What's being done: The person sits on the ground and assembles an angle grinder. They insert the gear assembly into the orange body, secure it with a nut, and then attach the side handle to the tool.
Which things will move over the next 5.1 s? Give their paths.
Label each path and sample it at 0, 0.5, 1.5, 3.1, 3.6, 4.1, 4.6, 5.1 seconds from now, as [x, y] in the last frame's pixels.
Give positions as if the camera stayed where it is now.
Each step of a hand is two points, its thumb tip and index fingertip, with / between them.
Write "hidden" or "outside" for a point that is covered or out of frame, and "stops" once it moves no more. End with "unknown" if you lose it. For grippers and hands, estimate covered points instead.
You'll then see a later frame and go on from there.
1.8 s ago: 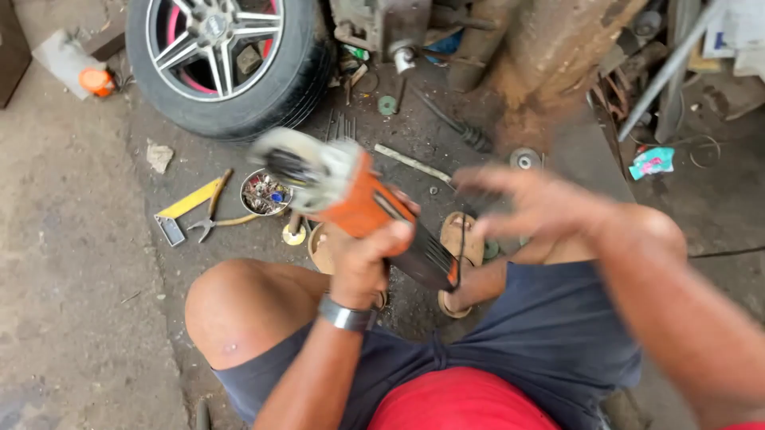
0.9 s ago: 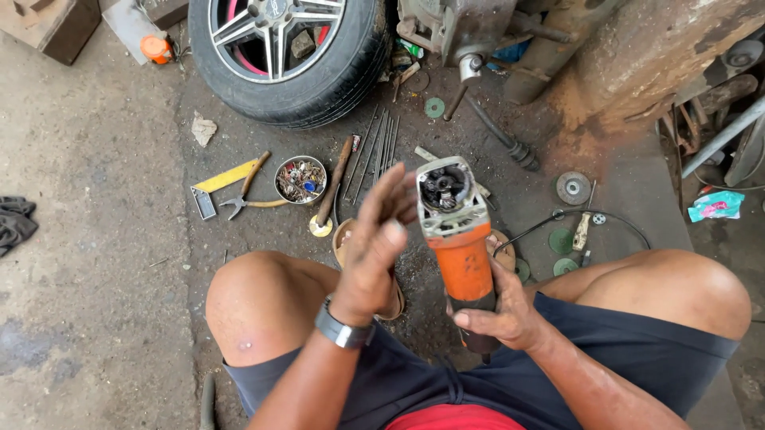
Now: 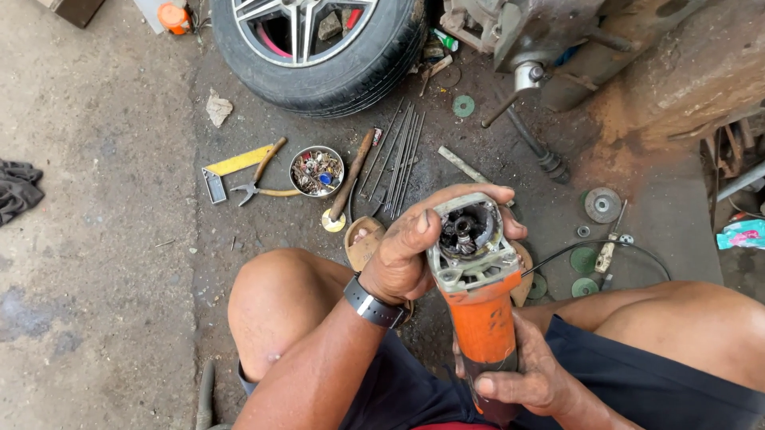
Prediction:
orange angle grinder body: [482, 311] [475, 301] [497, 281] hidden [412, 184] [449, 228] [452, 299] [446, 298]
metal gear and spindle assembly: hidden hidden hidden hidden hidden outside [524, 232] [515, 244]
left hand: [433, 223]/[510, 194] [433, 207]/[488, 188] [509, 255]/[484, 178] unknown
right hand: [479, 378]/[459, 341] [466, 364]/[464, 323] [487, 341]/[473, 319] unknown

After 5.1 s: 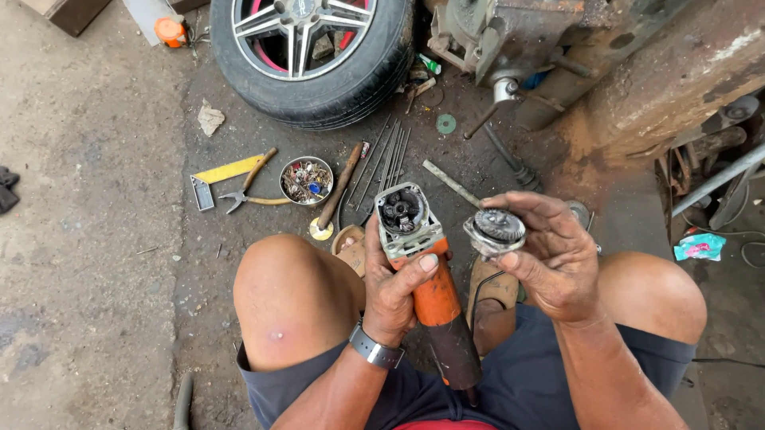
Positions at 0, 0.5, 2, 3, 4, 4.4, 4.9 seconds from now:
orange angle grinder body: [433, 289] [437, 289] [442, 292] [442, 295] [449, 296] [445, 298] [439, 292]
metal gear and spindle assembly: [496, 232] [496, 226] [467, 241] [467, 231] [501, 230] [467, 239] [466, 238]
left hand: [429, 259]/[388, 205] [433, 257]/[396, 205] [437, 254]/[420, 211] [450, 259]/[425, 209] [471, 275]/[442, 214] [471, 280]/[445, 214] [470, 279]/[434, 214]
right hand: [500, 260]/[513, 199] [525, 220]/[510, 198] [468, 271]/[490, 221] [478, 267]/[487, 215] [513, 244]/[520, 215] [478, 256]/[484, 225] [482, 257]/[485, 222]

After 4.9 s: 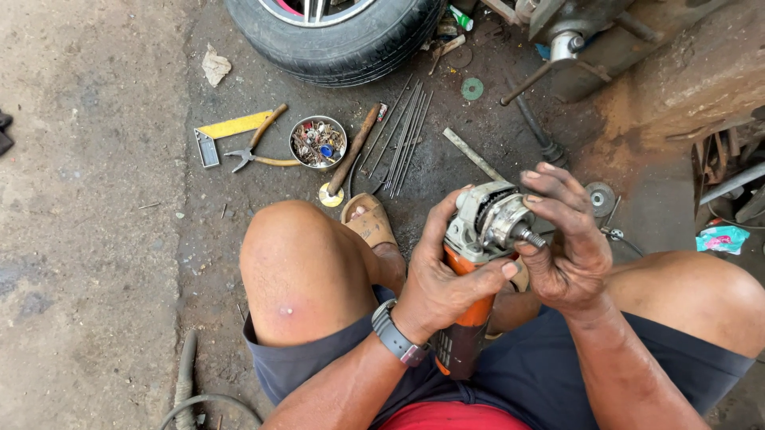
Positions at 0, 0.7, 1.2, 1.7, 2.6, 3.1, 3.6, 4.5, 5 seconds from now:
orange angle grinder body: [471, 281] [473, 270] [469, 269] [470, 267] [469, 276] [466, 276] [467, 276] [458, 266] [455, 266]
metal gear and spindle assembly: [508, 222] [531, 225] [525, 225] [528, 221] [557, 222] [550, 214] [543, 217] [537, 212] [547, 210]
left hand: [509, 269]/[471, 192] [519, 275]/[469, 195] [511, 272]/[467, 194] [511, 270]/[464, 193] [498, 270]/[460, 187] [494, 272]/[459, 188] stops
right hand: [525, 245]/[532, 206] [543, 241]/[553, 208] [538, 243]/[552, 211] [536, 244]/[552, 199] [595, 244]/[576, 188] [576, 243]/[574, 182] [557, 249]/[577, 190] [547, 242]/[567, 187] [566, 236]/[570, 181]

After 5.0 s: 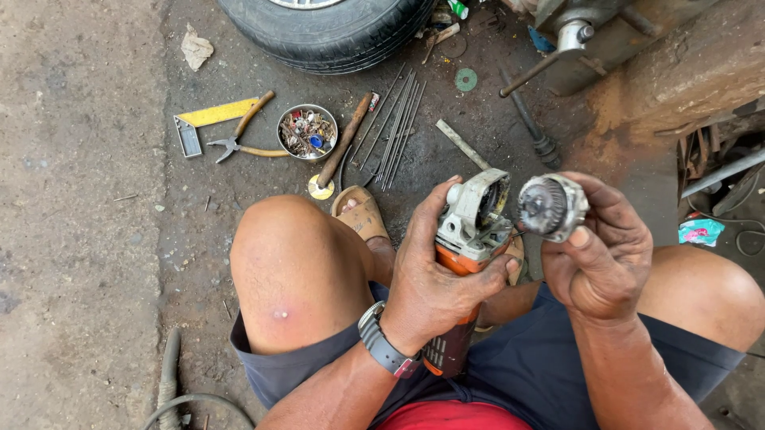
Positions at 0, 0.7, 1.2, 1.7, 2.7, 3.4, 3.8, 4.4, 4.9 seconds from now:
metal gear and spindle assembly: [551, 207] [537, 214] [546, 212] [550, 213] [550, 216] [562, 210] [565, 206] [552, 207] [545, 212]
right hand: [572, 234]/[574, 177] [551, 241]/[578, 201] [576, 236]/[581, 194] [578, 241]/[589, 200] [567, 252]/[597, 214] [594, 235]/[603, 195] [597, 228]/[600, 187] [581, 229]/[589, 191] [565, 243]/[589, 202]

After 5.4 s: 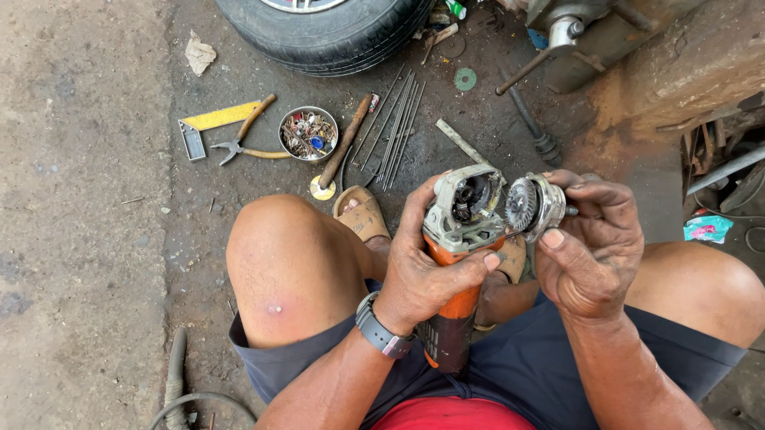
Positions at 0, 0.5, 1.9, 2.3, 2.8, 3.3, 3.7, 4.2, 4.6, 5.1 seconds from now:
metal gear and spindle assembly: [534, 207] [532, 206] [501, 205] [509, 204] [504, 208] [508, 207] [504, 207] [505, 206] [520, 208] [530, 216]
left hand: [493, 259]/[449, 178] [493, 260]/[449, 178] [493, 251]/[447, 176] [499, 251]/[453, 180] [494, 257]/[450, 178] [494, 263]/[445, 175] [496, 261]/[448, 174] [492, 265]/[447, 174] [501, 261]/[445, 171] [508, 269]/[452, 175]
right hand: [554, 238]/[579, 196] [549, 239]/[579, 196] [496, 231]/[529, 200] [505, 227]/[529, 195] [501, 229]/[523, 196] [502, 232]/[526, 195] [503, 224]/[521, 194] [501, 227]/[522, 194] [523, 234]/[546, 190] [533, 247]/[571, 210]

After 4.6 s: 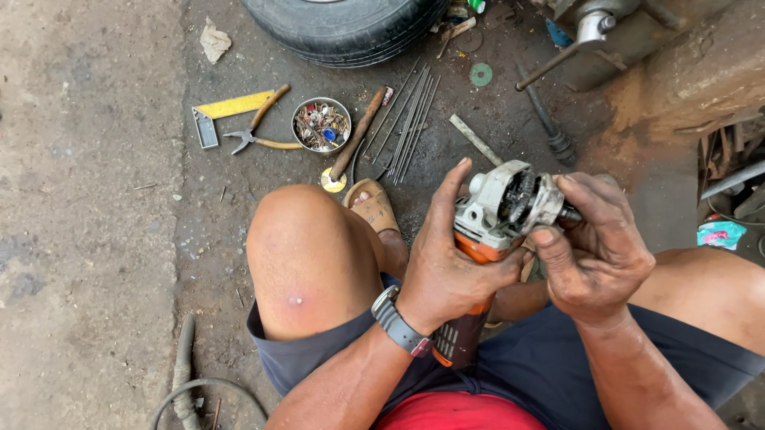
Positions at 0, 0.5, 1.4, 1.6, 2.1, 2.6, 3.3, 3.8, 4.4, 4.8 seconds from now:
orange angle grinder body: [477, 257] [479, 262] [478, 256] [481, 257] [486, 262] [485, 263] [474, 267] [504, 321] [514, 324] [514, 324]
metal gear and spindle assembly: [541, 203] [552, 211] [525, 203] [530, 204] [543, 213] [544, 213] [571, 234] [603, 264] [604, 301] [570, 328]
left hand: [521, 256]/[466, 162] [528, 264]/[474, 167] [510, 261]/[465, 170] [513, 261]/[464, 171] [519, 269]/[472, 174] [516, 270]/[474, 174] [526, 277]/[460, 176] [545, 347]/[506, 244] [563, 313]/[569, 279] [536, 327]/[522, 324]
right hand: [544, 229]/[569, 185] [554, 242]/[595, 207] [518, 226]/[551, 197] [524, 229]/[554, 198] [535, 241]/[572, 205] [541, 244]/[571, 205] [569, 268]/[613, 240] [637, 302]/[647, 250] [624, 347]/[657, 292] [566, 359]/[614, 356]

